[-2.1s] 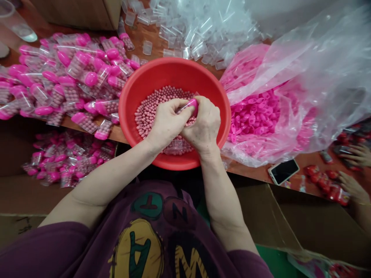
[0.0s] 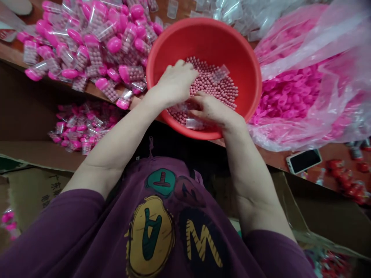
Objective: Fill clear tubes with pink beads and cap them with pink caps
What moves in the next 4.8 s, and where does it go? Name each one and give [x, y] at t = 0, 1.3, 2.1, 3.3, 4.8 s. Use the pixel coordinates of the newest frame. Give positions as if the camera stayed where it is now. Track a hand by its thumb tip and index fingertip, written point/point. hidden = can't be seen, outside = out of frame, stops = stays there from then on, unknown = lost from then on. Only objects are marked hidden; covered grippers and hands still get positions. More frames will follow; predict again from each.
clear tube of pink beads: hidden [202, 70] [182, 81] [213, 91] [200, 85]
right hand: [188, 112]/[183, 106] [194, 84]/[202, 60] [180, 88]/[175, 83] [220, 88]/[223, 86] [259, 110]/[257, 102]

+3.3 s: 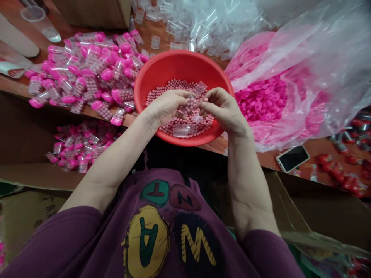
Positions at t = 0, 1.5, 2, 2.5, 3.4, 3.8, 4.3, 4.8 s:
clear tube of pink beads: [192, 103] [180, 100] [189, 96] [190, 94] [190, 95] [191, 98] [188, 104] hidden
pink cap: hidden hidden hidden [194, 85] [193, 87] [196, 89] [191, 93] hidden
left hand: [191, 106]/[199, 97] [183, 85]/[187, 92] [186, 101]/[197, 87] [195, 92]/[197, 91] [195, 89]/[197, 91] [197, 92]/[196, 93] [198, 87]/[191, 96] unknown
right hand: [197, 101]/[200, 99] [239, 115]/[237, 109] [258, 90]/[261, 88] [198, 87]/[194, 87] [199, 97]/[195, 84] [196, 96]/[196, 85] [180, 103]/[185, 90] [175, 107]/[173, 101]

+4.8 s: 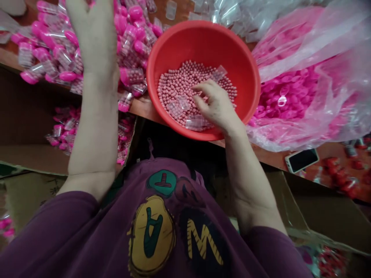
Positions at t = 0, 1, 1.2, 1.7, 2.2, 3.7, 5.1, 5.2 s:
clear tube of pink beads: [179, 106] [180, 88] [181, 85] [216, 74] [206, 94] [201, 84] [207, 82] [208, 82]
right hand: [191, 96]/[189, 88] [177, 96]/[170, 97] [179, 94]/[172, 85] [208, 88]/[220, 60] [211, 99]/[206, 87] [249, 110]/[257, 102] [222, 74]/[217, 69] [223, 73]/[218, 70]

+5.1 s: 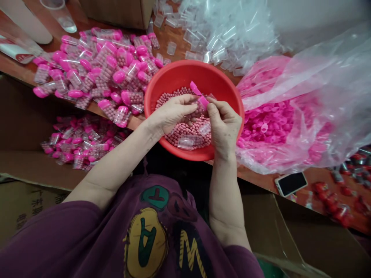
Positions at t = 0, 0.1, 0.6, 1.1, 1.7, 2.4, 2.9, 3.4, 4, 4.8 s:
clear tube of pink beads: [195, 110] [195, 110] [198, 108] [193, 110] [196, 118] [197, 111] [196, 119] [161, 64] hidden hidden
pink cap: [202, 101] [203, 100] [205, 100] [197, 103] [208, 110] [202, 104] [201, 109] [166, 53] hidden hidden
clear tube of pink beads: [171, 129] [171, 129] [171, 129] [171, 129] [171, 129] [171, 129] [171, 129] [171, 129] [171, 129] [183, 111]
left hand: [200, 108]/[204, 101] [201, 108]/[205, 101] [203, 106]/[204, 103] [202, 105]/[199, 105] [211, 111]/[204, 115] [205, 113]/[203, 105] [207, 109]/[198, 119] [159, 65]/[170, 60] [137, 89]/[140, 81] [185, 89]/[189, 91]
right hand: [207, 104]/[204, 99] [208, 103]/[205, 99] [211, 103]/[206, 100] [203, 107]/[196, 101] [216, 98]/[207, 89] [185, 117]/[198, 97] [186, 120]/[195, 108] [186, 109]/[201, 94] [196, 110]/[193, 108] [180, 117]/[178, 106]

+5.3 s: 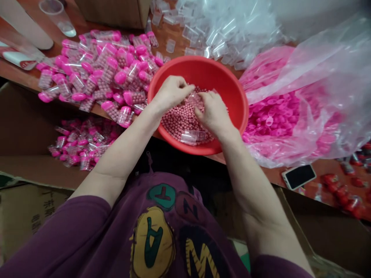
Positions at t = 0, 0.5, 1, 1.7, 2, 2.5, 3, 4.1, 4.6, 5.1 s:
clear tube of pink beads: [195, 100] [203, 97] [213, 95] [204, 105] [208, 100] [203, 106] [206, 108] [203, 103] [200, 102] [196, 102]
pink cap: hidden hidden hidden hidden hidden hidden [222, 97] [208, 95] [203, 95] [200, 98]
left hand: [190, 87]/[186, 91] [177, 58]/[178, 70] [206, 96]/[211, 90] [200, 112]/[206, 104] [206, 100]/[209, 98] [210, 93]/[209, 97] [209, 109]/[213, 101] [208, 101]/[206, 97] [209, 97]/[203, 99] [208, 94]/[200, 98]

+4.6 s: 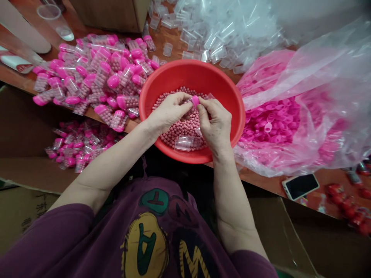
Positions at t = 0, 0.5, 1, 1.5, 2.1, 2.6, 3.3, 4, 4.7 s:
clear tube of pink beads: [183, 143] [183, 143] [183, 143] [183, 143] [183, 143] [181, 141] [187, 115] [189, 108] [192, 100]
right hand: [196, 105]/[188, 103] [192, 105]/[185, 104] [210, 101]/[216, 85] [179, 116]/[195, 90] [179, 113]/[190, 92] [177, 143]/[179, 139] [185, 118]/[180, 100] [169, 124]/[162, 123] [178, 109]/[189, 99]

